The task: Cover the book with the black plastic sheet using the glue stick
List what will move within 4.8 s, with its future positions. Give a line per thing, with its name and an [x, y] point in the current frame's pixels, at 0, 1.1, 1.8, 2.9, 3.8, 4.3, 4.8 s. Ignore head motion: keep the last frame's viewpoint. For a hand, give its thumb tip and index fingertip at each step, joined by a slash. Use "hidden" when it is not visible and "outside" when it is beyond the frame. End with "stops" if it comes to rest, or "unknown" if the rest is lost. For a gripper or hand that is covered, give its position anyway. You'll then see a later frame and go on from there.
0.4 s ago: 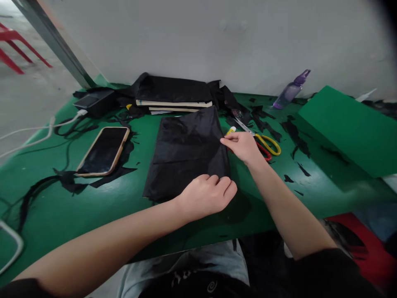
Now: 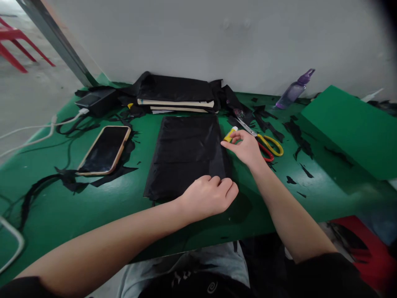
left hand: [226, 188]/[230, 186] [226, 189]/[228, 186] [226, 188]/[229, 185] [228, 191]/[231, 185] [229, 193]/[231, 185] stops
right hand: [223, 141]/[231, 138] [219, 147]/[226, 158] [223, 161]/[235, 168] [215, 133]/[223, 141] [215, 118]/[216, 117] stops

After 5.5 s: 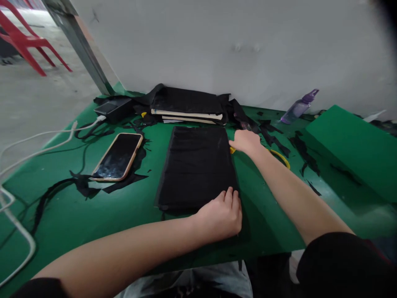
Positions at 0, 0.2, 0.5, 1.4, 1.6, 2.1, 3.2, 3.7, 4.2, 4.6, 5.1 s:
yellow glue stick: [233, 149] [237, 140] [241, 141] stops
left hand: [238, 212]/[240, 200] [238, 212]/[241, 200] [238, 213]/[241, 200] [192, 150]/[186, 137] [192, 150]/[186, 136] [204, 212]/[206, 192] [185, 211]/[194, 205] [186, 209]/[200, 207] [187, 211]/[195, 206] [189, 212]/[200, 210] [196, 216]/[208, 209]
right hand: [230, 141]/[236, 140] [236, 142]/[241, 135] [213, 141]/[221, 126] [210, 146]/[221, 134] stops

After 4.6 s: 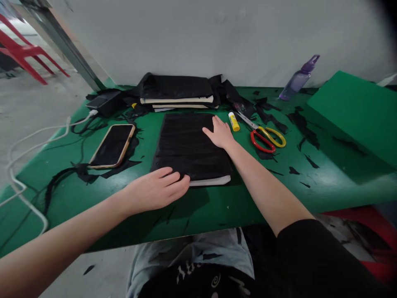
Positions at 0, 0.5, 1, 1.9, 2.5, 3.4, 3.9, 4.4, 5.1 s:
left hand: [177, 188]/[189, 187] [184, 190]/[195, 185] [194, 189]/[200, 182] [207, 180]/[210, 177] [207, 184]/[218, 178] [184, 186]/[195, 172] [169, 186]/[174, 164] [165, 191]/[164, 164] [157, 204]/[158, 175]

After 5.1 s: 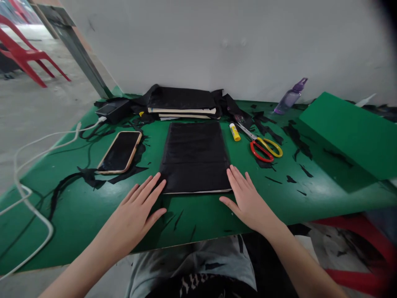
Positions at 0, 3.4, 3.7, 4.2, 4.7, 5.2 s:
right hand: [221, 198]/[226, 168] [233, 143]/[232, 141] [228, 148]/[228, 153] [226, 146]/[226, 151] [226, 147]/[226, 151] [226, 144]/[231, 136]

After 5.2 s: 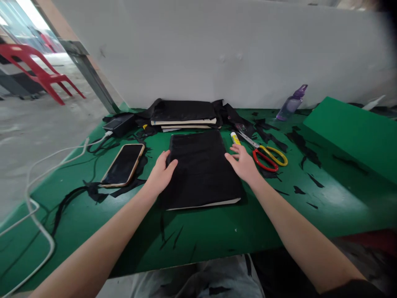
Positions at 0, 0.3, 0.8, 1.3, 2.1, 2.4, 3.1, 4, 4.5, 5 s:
black plastic sheet: [200, 169] [199, 170] [199, 170] [200, 169] [199, 168] [199, 168] [200, 161] [198, 161] [198, 159] [195, 172]
left hand: [177, 159]/[171, 150] [174, 155]/[172, 151] [169, 151]/[168, 146] [174, 138]/[173, 133] [173, 140]/[165, 134] unknown
right hand: [226, 154]/[231, 146] [225, 155]/[227, 149] [224, 157]/[227, 149] [223, 156]/[226, 149] [223, 156]/[226, 148] [222, 157]/[225, 149] [232, 149]/[231, 142] [217, 136]/[220, 132] [227, 144]/[226, 146] [212, 153]/[207, 142]

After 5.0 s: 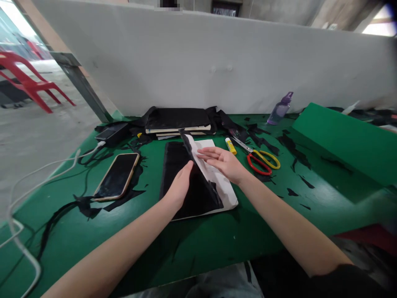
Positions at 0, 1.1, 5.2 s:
black plastic sheet: [192, 182] [181, 188] [177, 185]
right hand: [208, 161]/[203, 151] [229, 146]/[233, 146] unknown

